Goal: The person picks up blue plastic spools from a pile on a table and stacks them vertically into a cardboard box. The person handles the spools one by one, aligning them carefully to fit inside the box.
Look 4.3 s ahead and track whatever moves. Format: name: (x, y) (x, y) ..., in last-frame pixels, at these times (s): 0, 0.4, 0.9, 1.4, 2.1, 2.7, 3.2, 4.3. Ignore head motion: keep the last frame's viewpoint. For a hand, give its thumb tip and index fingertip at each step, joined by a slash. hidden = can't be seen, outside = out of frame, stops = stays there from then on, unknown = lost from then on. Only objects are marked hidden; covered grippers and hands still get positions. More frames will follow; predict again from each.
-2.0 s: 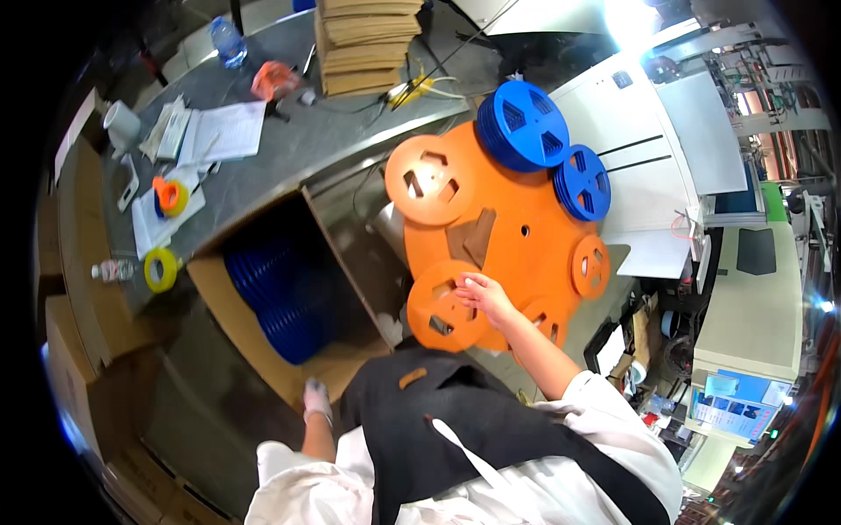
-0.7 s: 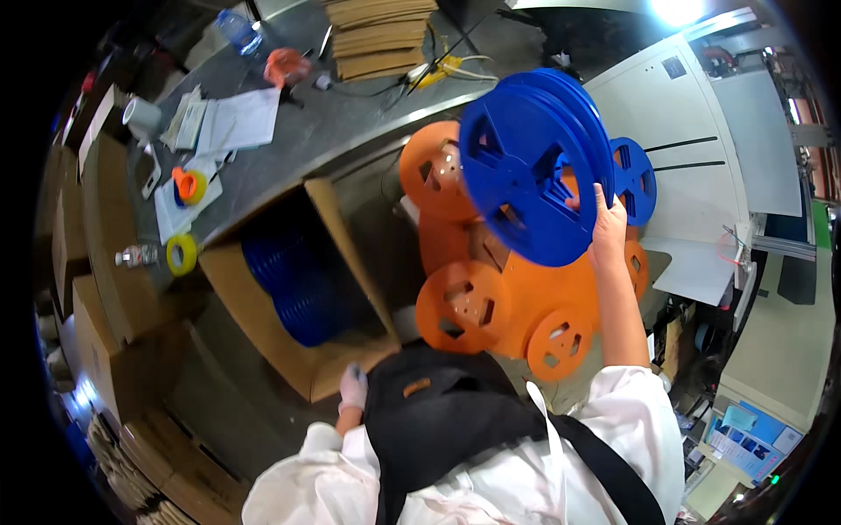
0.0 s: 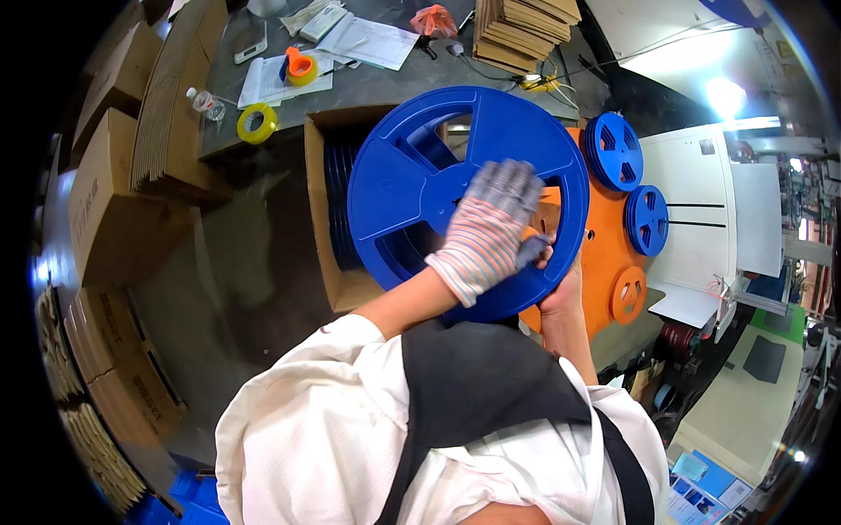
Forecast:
blue plastic spool: (465, 199) (461, 209) (473, 215) (457, 188) (318, 200) (286, 227) (295, 263) (331, 271)
blue plastic spool: hidden hidden hidden (494, 182) (531, 184) (523, 194) (518, 258) (498, 233)
blue plastic spool: hidden hidden hidden (518, 174) (532, 192) (523, 201) (519, 261) (496, 235)
left hand: (535, 231)/(529, 175) (521, 233)/(522, 186) (406, 190)/(391, 163) (475, 209)/(432, 182) (301, 232)/(345, 190) (275, 237)/(306, 208) (303, 273)/(314, 257) (351, 306)/(357, 308)
right hand: (587, 232)/(554, 238) (584, 240)/(550, 252) (585, 237)/(552, 245) (540, 237)/(507, 227) (627, 244)/(597, 235) (614, 235)/(587, 224) (560, 303)/(543, 295) (344, 173)/(347, 166)

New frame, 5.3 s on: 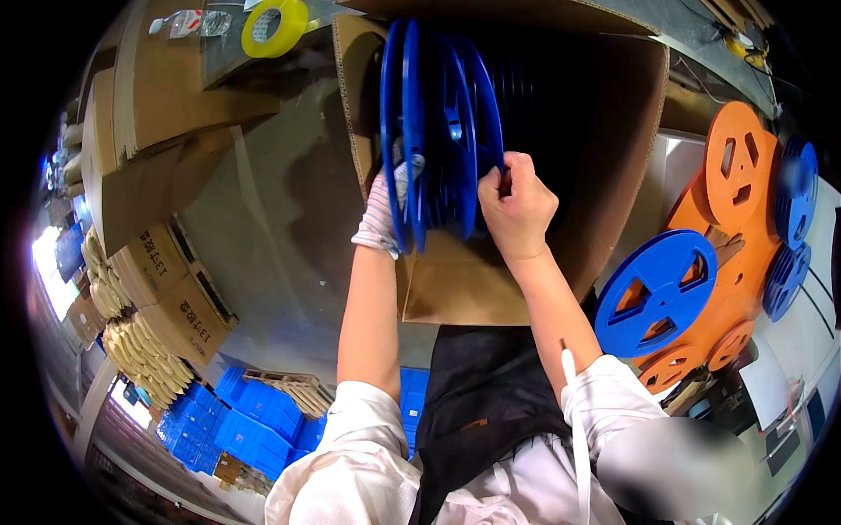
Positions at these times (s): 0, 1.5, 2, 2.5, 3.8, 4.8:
blue plastic spool: (657, 294) (657, 294) (646, 286) (669, 327) hidden outside
blue plastic spool: (654, 298) (654, 298) (643, 288) (666, 333) hidden outside
left hand: (422, 153)/(417, 135) (463, 310)/(467, 297) (490, 339)/(492, 324) (556, 358)/(560, 335) unknown
right hand: (502, 169)/(503, 165) (592, 348)/(626, 335) (640, 320)/(644, 322) (665, 341)/(675, 341) unknown

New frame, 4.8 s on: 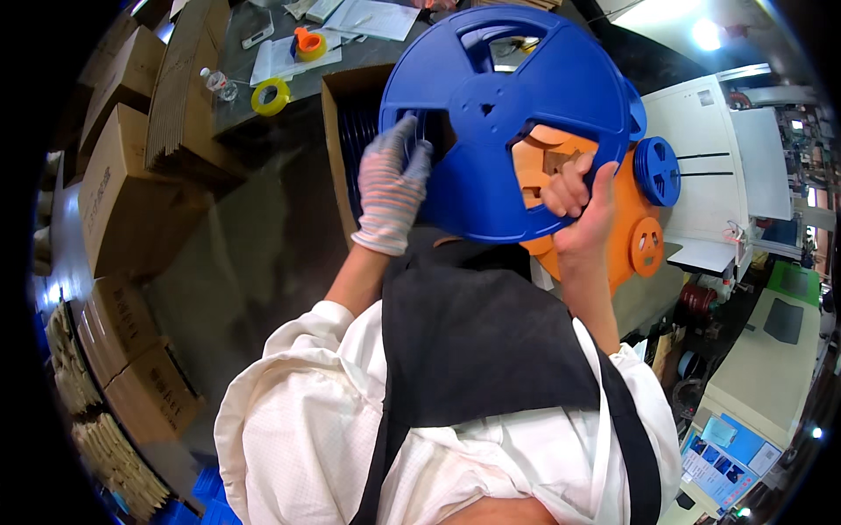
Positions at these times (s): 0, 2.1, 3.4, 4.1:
blue plastic spool: (499, 118) (453, 138) (453, 143) (518, 102)
blue plastic spool: (499, 129) (429, 169) (425, 172) (387, 152)
left hand: (427, 147)/(409, 121) (317, 177)/(312, 155) (314, 184)/(308, 167) (331, 153)/(344, 147)
right hand: (620, 165)/(585, 171) (553, 181)/(537, 167) (558, 180)/(534, 173) (606, 140)/(581, 118)

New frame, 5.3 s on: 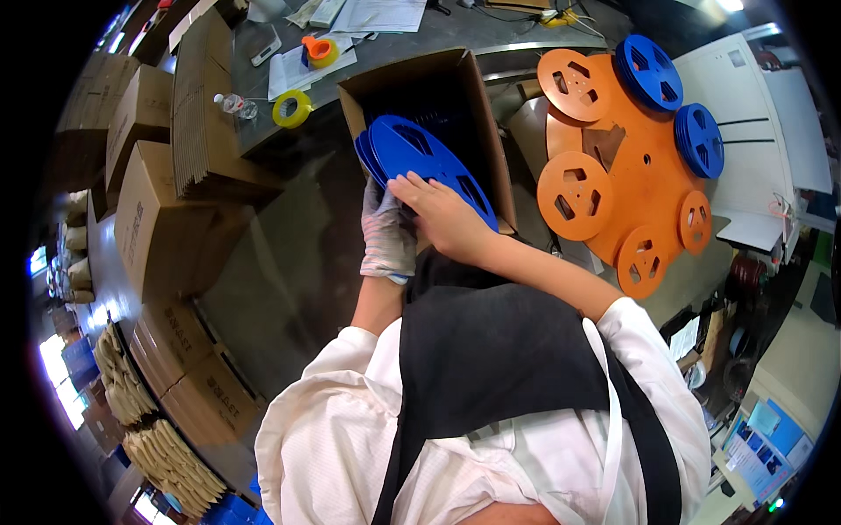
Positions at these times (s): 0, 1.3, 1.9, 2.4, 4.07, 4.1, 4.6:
blue plastic spool: (434, 171) (380, 171) (372, 136) (381, 129) (381, 138) stops
blue plastic spool: (418, 180) (363, 172) (352, 130) (366, 125) (370, 139) stops
open cardboard box: (427, 138) (427, 138) (427, 138) (427, 138) (427, 138) (427, 138) (433, 163)
left hand: (385, 184)/(382, 170) (380, 203)/(374, 206) (355, 157)/(347, 152) (366, 141)/(359, 135) (374, 156)/(354, 141) (371, 165)/(350, 152) (389, 223)/(379, 220)
right hand: (416, 221)/(393, 188) (392, 144)/(378, 128) (397, 147)/(382, 134) (395, 147)/(380, 133) (397, 149)/(381, 131) (397, 150)/(381, 132) (500, 178)/(516, 153)

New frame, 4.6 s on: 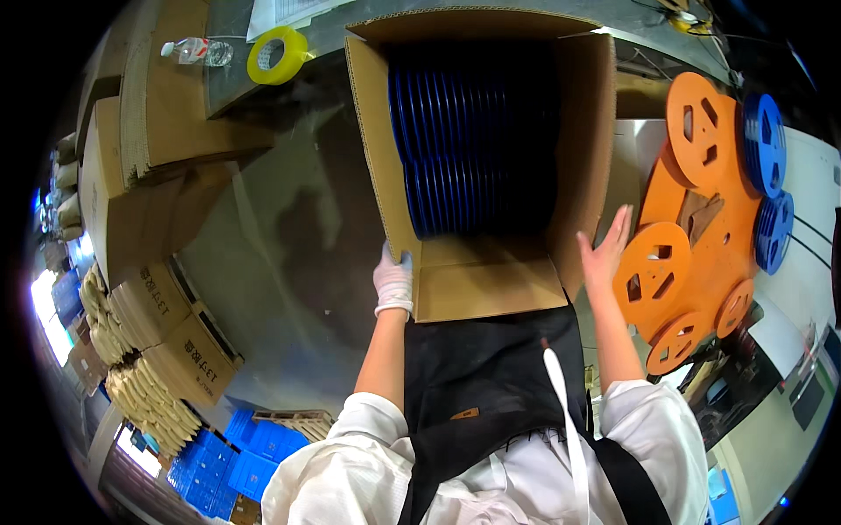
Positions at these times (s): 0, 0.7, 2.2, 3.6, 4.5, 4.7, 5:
open cardboard box: (482, 164) (477, 223) (465, 220) stops
left hand: (406, 250)/(393, 239) (415, 311)/(408, 301) (392, 301)/(386, 286) (396, 300)/(387, 287) (393, 301)/(386, 288) stops
right hand: (576, 231)/(610, 207) (552, 306)/(562, 296) (528, 246)/(526, 235) (498, 245)/(499, 241) (479, 242)/(478, 238) (475, 244)/(475, 240) (467, 241)/(469, 237)

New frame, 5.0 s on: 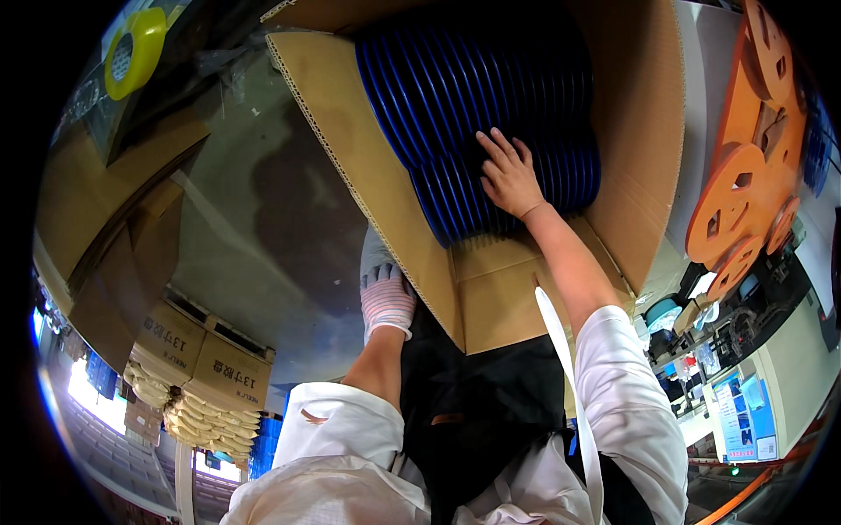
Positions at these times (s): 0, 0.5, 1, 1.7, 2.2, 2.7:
open cardboard box: (484, 144) (485, 144) (485, 142) (488, 143) (493, 138) (483, 122)
left hand: (405, 280)/(394, 262) (405, 283)/(395, 262) (403, 283)/(394, 263) (405, 282)/(394, 265) (398, 273)/(389, 256) (288, 139)/(262, 111)
right hand: (486, 176)/(487, 172) (475, 180)/(475, 175) (461, 186)/(462, 182) (438, 196)/(441, 188) (551, 290)/(569, 266) (520, 164)/(546, 183)

